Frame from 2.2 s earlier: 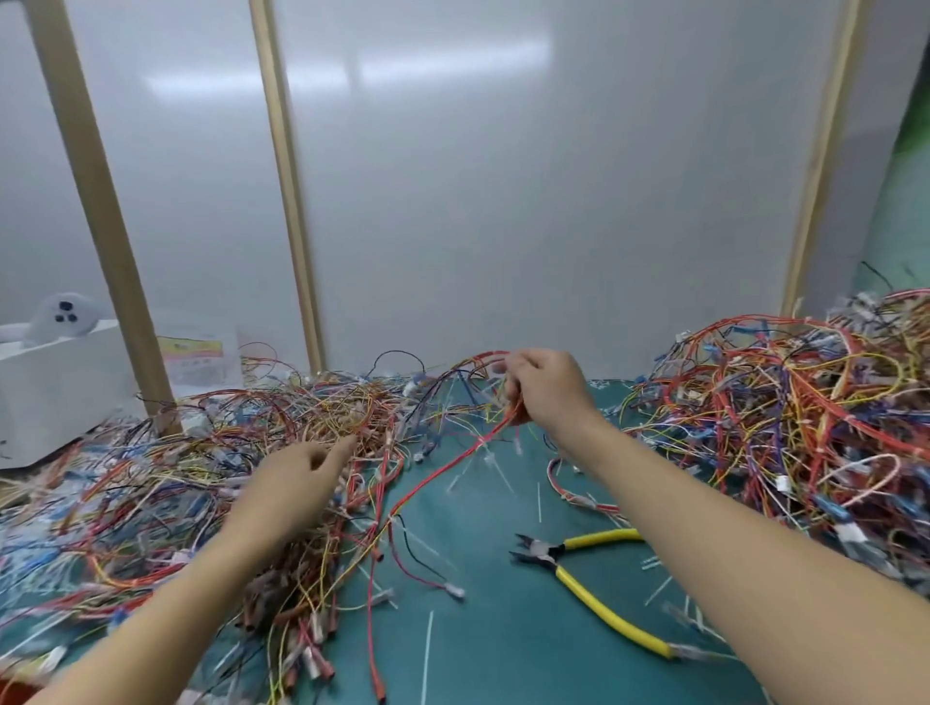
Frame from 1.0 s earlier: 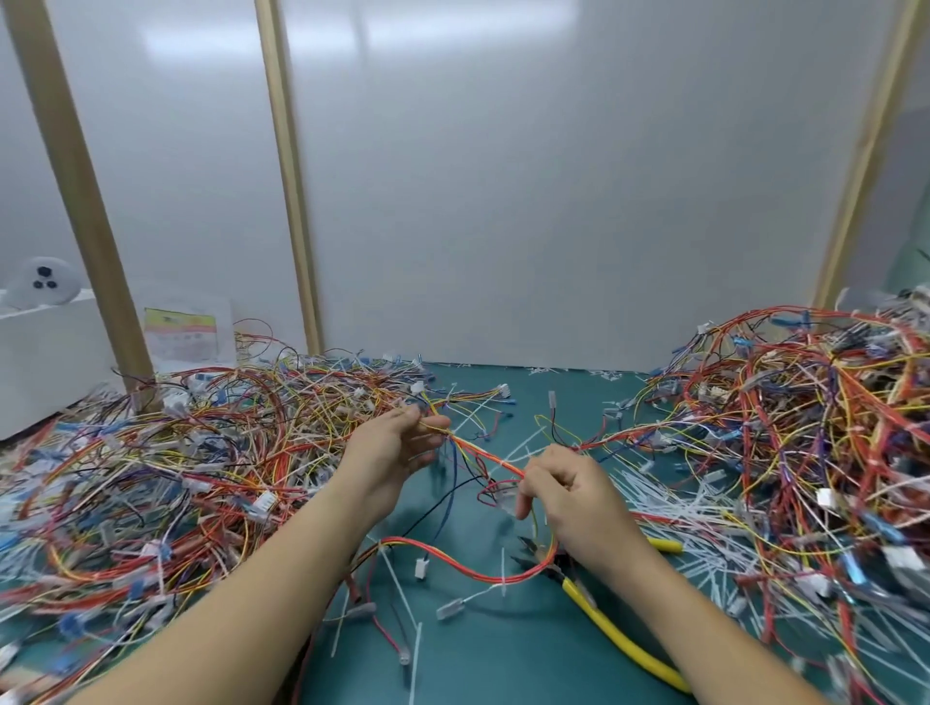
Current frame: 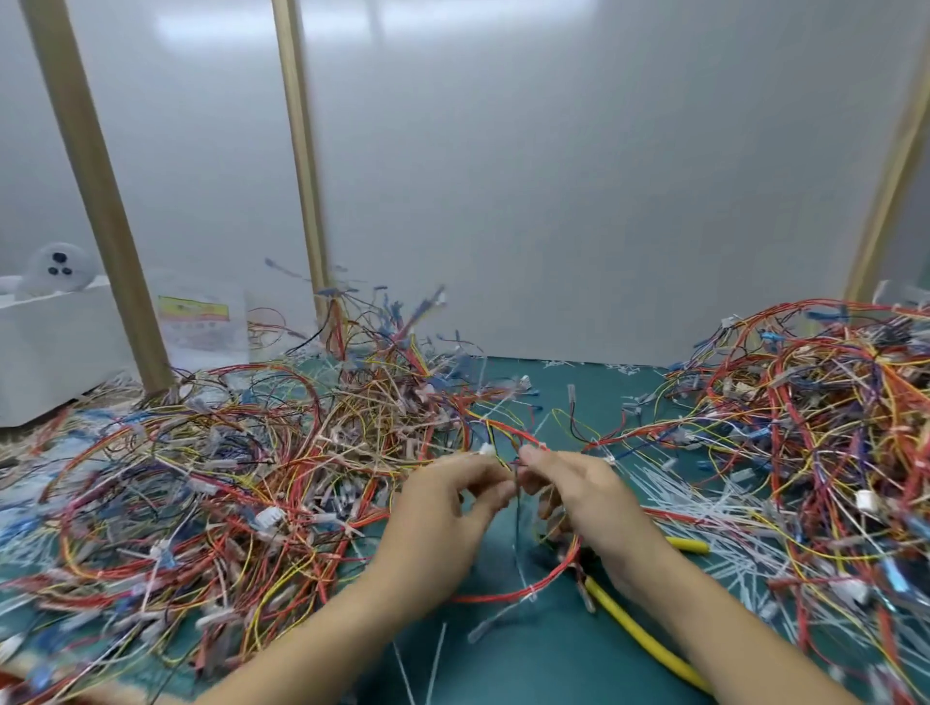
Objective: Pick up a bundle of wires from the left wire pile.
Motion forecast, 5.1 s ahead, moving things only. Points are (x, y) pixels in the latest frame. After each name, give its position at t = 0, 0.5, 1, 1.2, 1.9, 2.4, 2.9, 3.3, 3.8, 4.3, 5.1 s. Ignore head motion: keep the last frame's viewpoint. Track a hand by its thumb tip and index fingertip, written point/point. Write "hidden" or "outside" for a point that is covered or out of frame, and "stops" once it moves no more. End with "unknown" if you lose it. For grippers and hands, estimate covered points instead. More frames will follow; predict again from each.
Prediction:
red and yellow wire bundle with cable ties: (559, 523) (569, 534) (574, 543) (577, 545) (602, 493) (592, 497) (604, 437) (577, 349) (561, 319) (570, 434) (575, 462)
left hand: (511, 484)/(506, 503) (517, 495)/(508, 502) (449, 378)/(441, 389) (461, 362)/(455, 385) (466, 444)/(483, 430) (459, 315)/(475, 340) (536, 513)/(531, 446) (480, 390)/(481, 444) (460, 286)/(487, 279) (512, 435)/(527, 467) (510, 464)/(510, 467)
right hand: (520, 445)/(510, 486) (511, 471)/(516, 495) (530, 471)/(525, 491) (525, 468)/(514, 491) (589, 404)/(564, 422) (579, 405)/(547, 429) (580, 399)/(549, 418) (609, 234)/(570, 261) (623, 227)/(590, 264) (581, 340)/(578, 362) (584, 519)/(589, 536)

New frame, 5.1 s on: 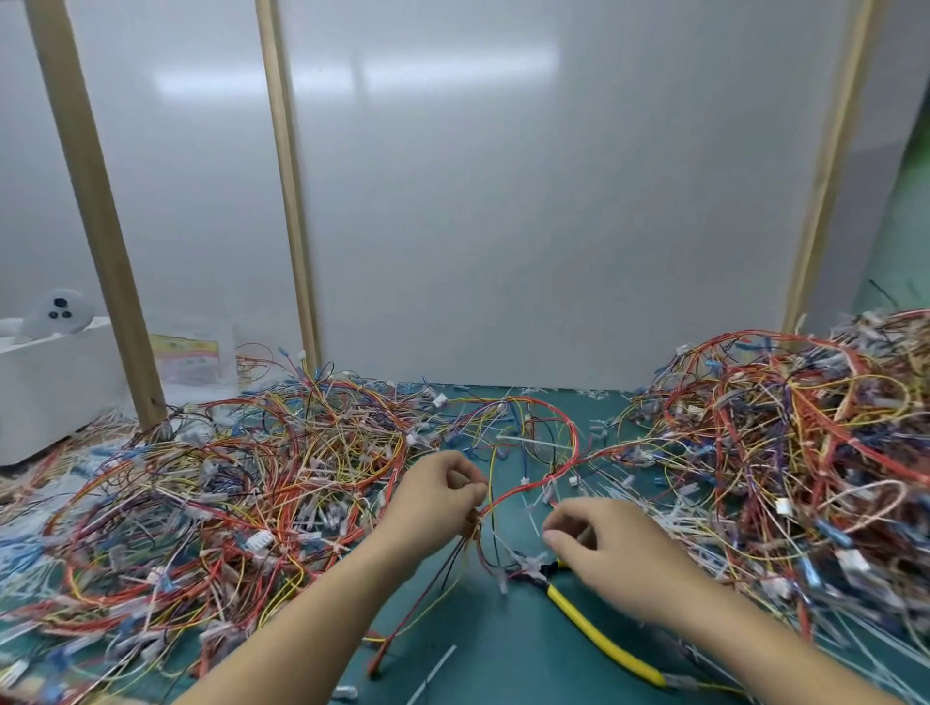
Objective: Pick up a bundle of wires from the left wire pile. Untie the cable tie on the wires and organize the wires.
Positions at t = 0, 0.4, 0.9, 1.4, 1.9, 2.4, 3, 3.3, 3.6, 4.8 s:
red and yellow wire bundle with cable ties: (538, 481) (546, 474) (569, 481) (563, 490) (563, 497) (567, 496) (568, 493) (571, 495) (564, 499) (556, 509)
left hand: (480, 485)/(480, 488) (538, 471)/(519, 460) (568, 462)/(553, 456) (569, 494)/(556, 528) (564, 535)/(559, 524) (568, 532)/(577, 516) (562, 525)/(578, 514) (570, 524)/(581, 515) (560, 479)/(543, 500) (558, 525)/(568, 534)
right hand: (545, 532)/(549, 547) (534, 509)/(548, 531) (580, 505)/(575, 512) (573, 528)/(571, 526) (576, 528)/(585, 537) (576, 524)/(609, 553) (583, 516)/(618, 546) (586, 516)/(618, 546) (573, 550)/(607, 581) (571, 526)/(584, 548)

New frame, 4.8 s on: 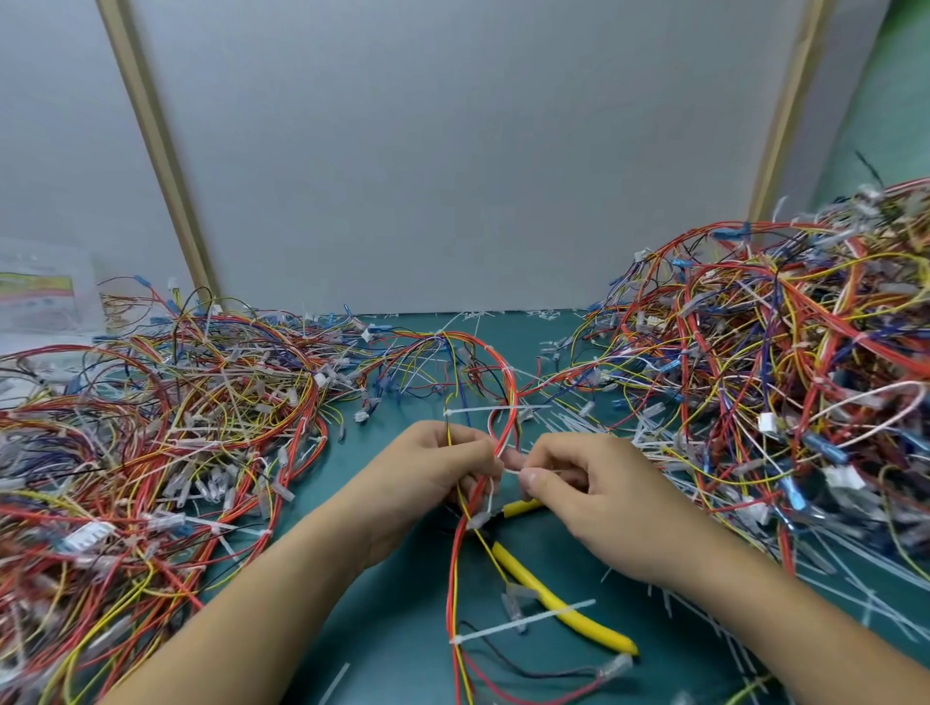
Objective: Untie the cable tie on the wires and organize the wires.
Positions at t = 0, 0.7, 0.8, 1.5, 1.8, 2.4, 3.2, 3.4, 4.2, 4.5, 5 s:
red and yellow wire bundle with cable ties: (500, 451) (510, 456) (510, 457) (509, 463) (498, 480) (506, 480) (506, 482) (498, 483) (503, 486) (528, 481) (509, 487)
left hand: (503, 471)/(516, 479) (527, 484)/(509, 491) (525, 482)/(507, 488) (528, 437)/(506, 473) (512, 425)/(501, 457) (526, 476)/(512, 456) (507, 442)/(503, 440) (502, 453)/(492, 445) (521, 466)/(510, 454) (466, 375)/(427, 456) (514, 429)/(490, 457)
right hand: (520, 469)/(536, 496) (521, 471)/(572, 503) (523, 471)/(574, 505) (525, 481)/(580, 506) (500, 570)/(554, 568) (536, 439)/(535, 450) (536, 450)/(557, 485) (526, 453)/(548, 487) (524, 457)/(579, 481) (555, 452)/(602, 477) (518, 484)/(570, 502)

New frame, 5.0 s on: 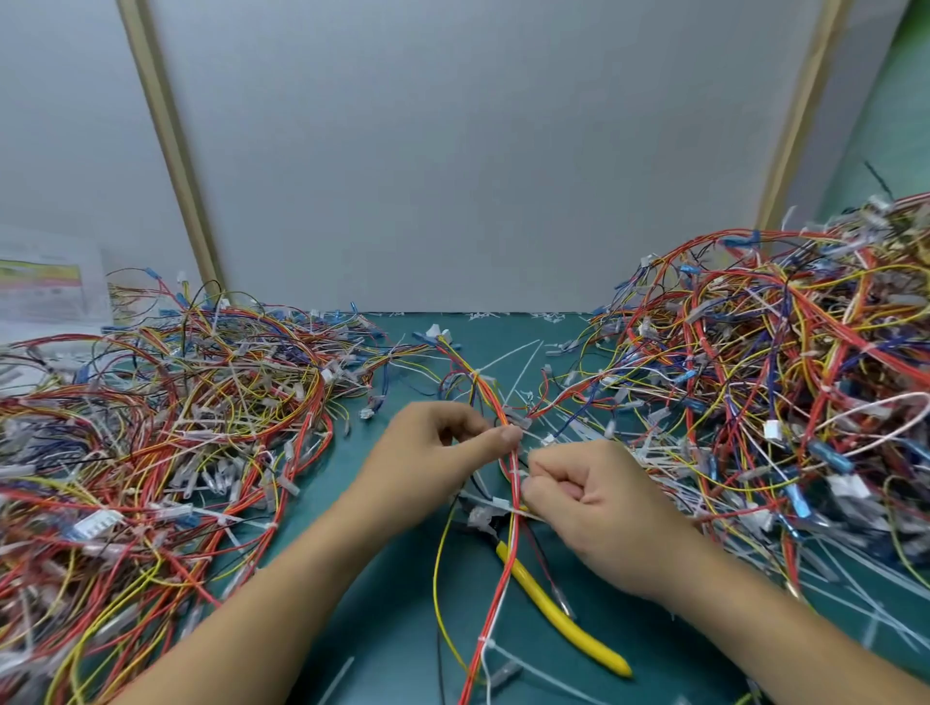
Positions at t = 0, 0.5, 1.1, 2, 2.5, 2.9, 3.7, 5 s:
red and yellow wire bundle with cable ties: (516, 487) (496, 490) (511, 491) (516, 486) (496, 490) (507, 491) (513, 492) (478, 493)
left hand: (521, 429)/(497, 457) (516, 449)/(502, 478) (532, 438)/(507, 463) (520, 454)/(519, 424) (503, 434)/(534, 436) (502, 427)/(517, 415) (536, 451)/(518, 450) (478, 374)/(489, 413)
right hand: (525, 484)/(577, 504) (512, 519)/(560, 534) (531, 446)/(549, 481) (535, 452)/(566, 487) (519, 471)/(549, 511) (565, 410)/(558, 448) (536, 415)/(538, 448) (526, 435)/(516, 454)

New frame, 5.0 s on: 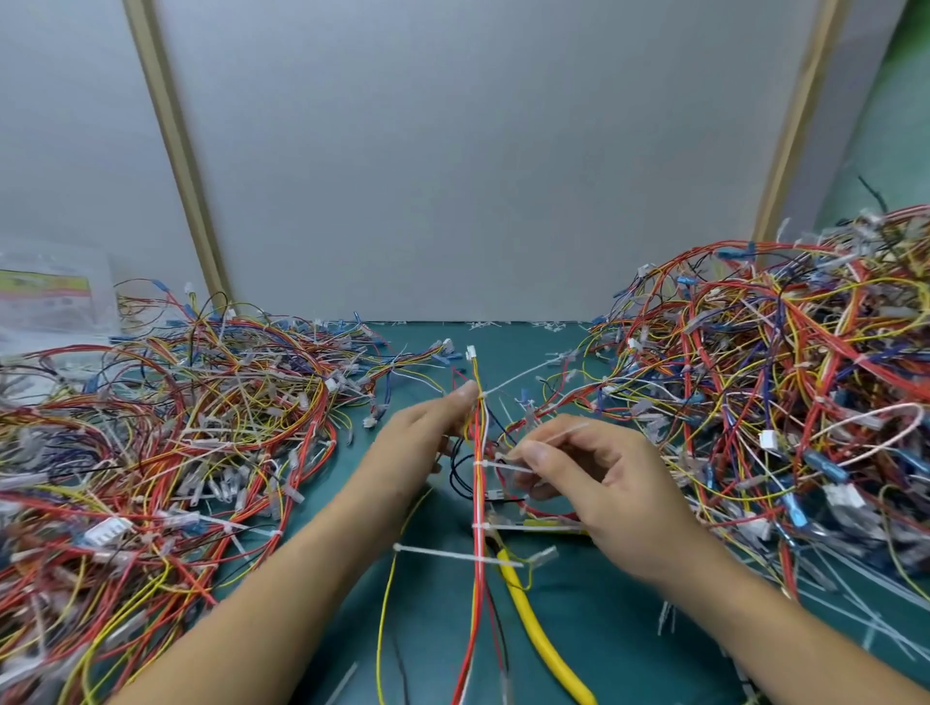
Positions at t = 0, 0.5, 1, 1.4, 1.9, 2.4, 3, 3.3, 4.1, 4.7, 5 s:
red and yellow wire bundle with cable ties: (480, 501) (494, 502) (501, 511) (503, 514) (539, 493) (550, 494) (539, 486) (527, 484) (553, 510) (601, 515) (548, 489)
left hand: (479, 384)/(490, 423) (497, 414)/(483, 430) (520, 438)/(497, 445) (515, 433)/(497, 445) (473, 414)/(499, 435) (475, 417)/(502, 433) (483, 408)/(490, 368) (501, 413)/(484, 370) (507, 423)/(515, 421) (575, 550)/(578, 554) (548, 492)/(553, 495)
right hand: (527, 445)/(517, 463) (553, 411)/(544, 408) (529, 440)/(521, 451) (533, 437)/(521, 451) (569, 413)/(559, 422) (583, 408)/(570, 418) (551, 424)/(524, 405) (516, 465)/(510, 468) (534, 430)/(531, 446) (601, 383)/(598, 396) (579, 395)/(565, 362)

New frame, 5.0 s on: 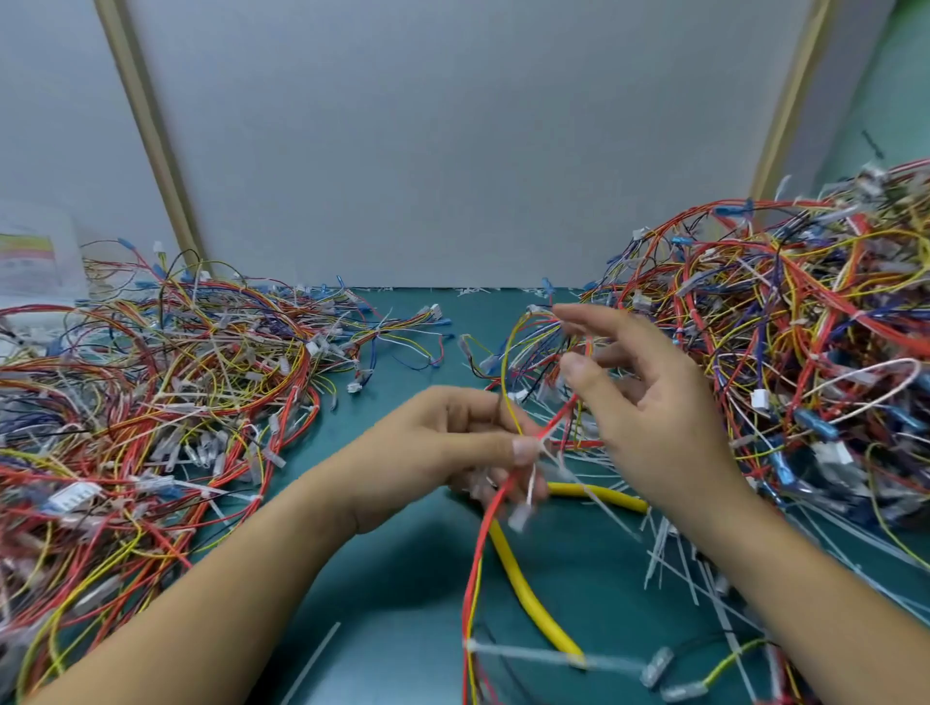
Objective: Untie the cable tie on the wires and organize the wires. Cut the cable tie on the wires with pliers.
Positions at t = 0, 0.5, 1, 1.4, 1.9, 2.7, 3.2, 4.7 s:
red and yellow wire bundle with cable ties: (535, 448) (500, 415) (512, 398) (543, 379) (524, 364) (407, 296) (424, 295) (480, 306)
yellow-handled cutting pliers: (523, 531) (523, 531) (523, 531) (523, 531) (523, 531) (530, 503) (521, 408) (543, 430)
left hand: (535, 450)/(541, 453) (491, 379)/(501, 412) (411, 321)/(418, 350) (523, 418)/(512, 461) (513, 414)/(541, 417) (339, 320)/(377, 306) (378, 345)/(412, 303) (476, 384)/(473, 315)
right hand: (568, 352)/(555, 317) (527, 403)/(517, 396) (546, 387)/(537, 382) (602, 338)/(590, 332) (607, 334)/(595, 322) (539, 552)/(542, 484) (549, 405)/(484, 432) (534, 421)/(500, 450)

